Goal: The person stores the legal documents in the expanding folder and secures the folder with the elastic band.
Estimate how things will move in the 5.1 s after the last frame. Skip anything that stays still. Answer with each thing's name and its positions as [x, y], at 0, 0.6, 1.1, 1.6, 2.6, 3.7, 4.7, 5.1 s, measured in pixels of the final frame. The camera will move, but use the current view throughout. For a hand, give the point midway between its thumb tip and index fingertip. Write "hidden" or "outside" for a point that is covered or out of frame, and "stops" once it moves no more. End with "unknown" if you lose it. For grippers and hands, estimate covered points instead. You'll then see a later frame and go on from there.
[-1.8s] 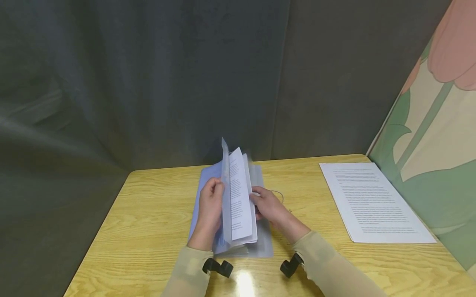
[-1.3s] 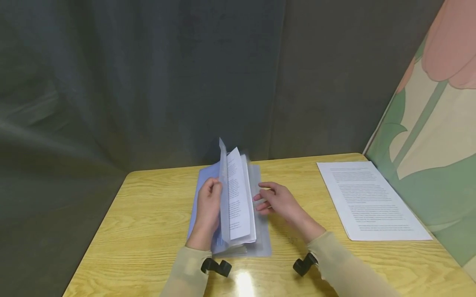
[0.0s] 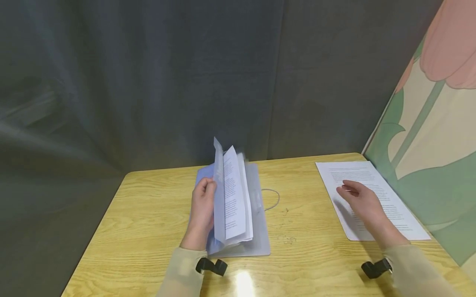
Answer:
stack of printed white documents: [369, 198] [369, 198] [369, 198] [369, 198] [367, 199] [357, 201] [348, 198] [341, 196]
right hand: [347, 185] [373, 188] [383, 190] [386, 195] [388, 199] [382, 197] [383, 192] [376, 189]

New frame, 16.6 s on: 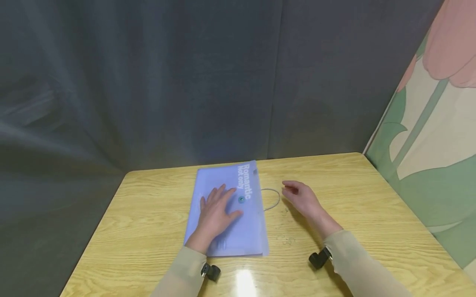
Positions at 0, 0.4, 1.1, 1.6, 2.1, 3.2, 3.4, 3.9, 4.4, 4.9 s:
right hand: [288, 187] [287, 190] [283, 197] [282, 196] [286, 198] [283, 192] [283, 190] [274, 193] [265, 190] unknown

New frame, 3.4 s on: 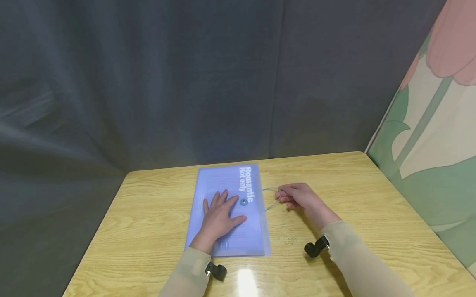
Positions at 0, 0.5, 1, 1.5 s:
right hand: [285, 189] [276, 193] [266, 190] unknown

